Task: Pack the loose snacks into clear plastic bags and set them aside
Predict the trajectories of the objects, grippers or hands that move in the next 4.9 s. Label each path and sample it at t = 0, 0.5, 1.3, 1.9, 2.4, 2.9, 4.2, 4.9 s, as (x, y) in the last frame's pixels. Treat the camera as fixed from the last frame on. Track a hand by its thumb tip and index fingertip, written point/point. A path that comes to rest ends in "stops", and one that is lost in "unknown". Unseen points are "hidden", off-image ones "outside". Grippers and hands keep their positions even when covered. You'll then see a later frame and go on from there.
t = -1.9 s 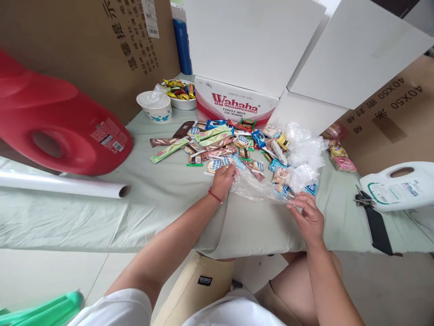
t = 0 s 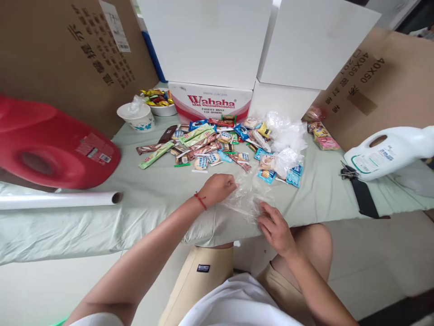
clear plastic wrap sheet: (248, 197) (249, 207) (236, 210) (231, 209) (229, 205) (229, 206) (222, 202) (222, 202)
left hand: (239, 186)/(234, 190) (228, 192)/(225, 201) (207, 193)/(202, 204) (206, 197)/(205, 200) (223, 175)/(226, 179) (218, 184)/(219, 175) (215, 182)/(217, 171) (214, 183)/(217, 171)
right hand: (262, 223)/(254, 223) (278, 190)/(267, 193) (275, 178)/(276, 175) (221, 184)/(221, 170) (213, 203)/(209, 190) (246, 229)/(239, 218) (260, 136)/(259, 136) (270, 127)/(266, 126)

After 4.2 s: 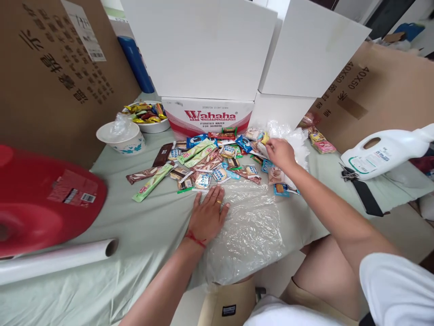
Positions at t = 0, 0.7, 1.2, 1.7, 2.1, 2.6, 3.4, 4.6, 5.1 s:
pink and white snack packet: (276, 175) (276, 175) (278, 172) (277, 175) (285, 165) (240, 217) (238, 217) (241, 218) hidden
pink snack packet with barcode: hidden hidden hidden hidden hidden hidden hidden (253, 198) (240, 215)
right hand: (266, 146)/(264, 145) (276, 136)/(270, 135) (279, 167)/(273, 162) (272, 176)/(274, 164) (282, 168)/(283, 165) (241, 210)/(242, 208) (236, 233)/(233, 208) (260, 190)/(262, 193) (250, 218)/(248, 205)

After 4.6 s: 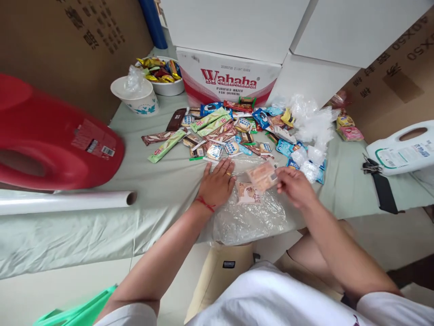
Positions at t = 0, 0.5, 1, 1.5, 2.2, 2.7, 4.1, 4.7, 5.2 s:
clear plastic wrap sheet: (250, 206) (250, 206) (250, 206) (250, 203) (248, 216) (260, 220) (253, 210) (255, 212) (272, 200)
pink snack packet with barcode: (263, 176) (248, 190) (248, 190) (248, 190) (248, 190) (249, 191) (249, 194) (246, 195) (263, 193)
left hand: (234, 176)/(235, 163) (234, 176)/(236, 163) (220, 168)/(214, 152) (220, 174)/(223, 171) (197, 224)/(209, 223) (248, 208)/(255, 203) (217, 199)/(213, 190) (247, 186)/(245, 186) (250, 194)/(253, 187)
right hand: (274, 168)/(275, 172) (259, 194)/(258, 181) (257, 165)/(250, 149) (261, 170)/(258, 170) (275, 207)/(262, 201) (259, 246)/(256, 229) (268, 189)/(260, 184) (251, 203)/(240, 204) (271, 191)/(270, 181)

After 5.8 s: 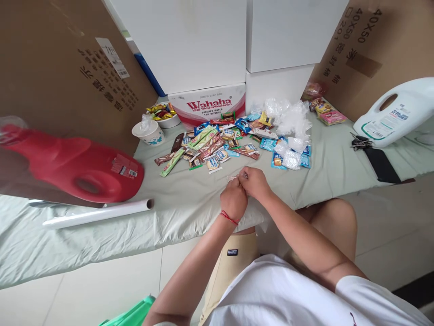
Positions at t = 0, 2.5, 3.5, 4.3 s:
clear plastic wrap sheet: (244, 186) (339, 112) stops
crumpled clear plastic wrap: hidden hidden (272, 162) (257, 156)
left hand: (241, 187)/(244, 184) (211, 216)/(218, 203) (256, 178)/(253, 169) (252, 157)/(250, 166)
right hand: (242, 175)/(242, 177) (317, 137)/(316, 141) (276, 161)/(271, 160) (272, 157)/(268, 160)

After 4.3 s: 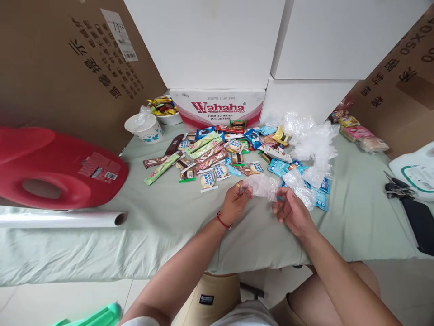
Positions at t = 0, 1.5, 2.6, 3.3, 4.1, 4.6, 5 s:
crumpled clear plastic wrap: (262, 187) (259, 190) (268, 197) (267, 191) stops
left hand: (255, 188)/(252, 195) (264, 203)/(259, 204) (264, 200)/(258, 199) (259, 193)/(251, 191) (256, 188)/(250, 189) (259, 192)/(252, 192) (256, 190)/(252, 189)
right hand: (281, 196)/(275, 194) (268, 203)/(271, 197) (276, 195)/(275, 199) (299, 188)/(298, 191) (287, 192)/(289, 197) (286, 194)/(289, 198) (290, 192)/(292, 196)

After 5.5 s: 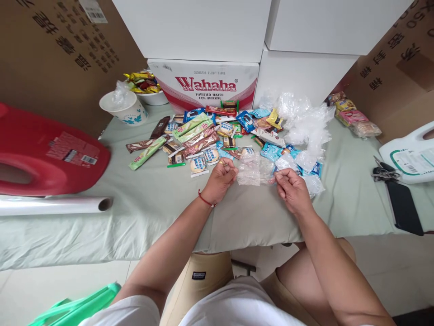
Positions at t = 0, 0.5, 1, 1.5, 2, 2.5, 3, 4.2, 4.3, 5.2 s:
crumpled clear plastic wrap: (254, 170) (268, 166) (259, 171) (262, 171) (260, 174) (258, 169) (263, 175) (251, 167) (250, 162) (227, 190)
left hand: (242, 169)/(231, 168) (239, 163)/(235, 169) (245, 176)/(241, 180) (247, 176)/(242, 184) (247, 177)/(246, 181) (235, 163)/(231, 168) (241, 163)/(240, 178) (221, 155)/(218, 163) (215, 153)/(211, 161) unknown
right hand: (277, 174)/(279, 178) (287, 170)/(289, 174) (279, 172)/(282, 175) (280, 172)/(283, 175) (275, 174)/(278, 177) (285, 171)/(288, 174) (289, 172)/(291, 176) (286, 171)/(288, 174) (290, 169)/(293, 172) (237, 234)/(233, 232)

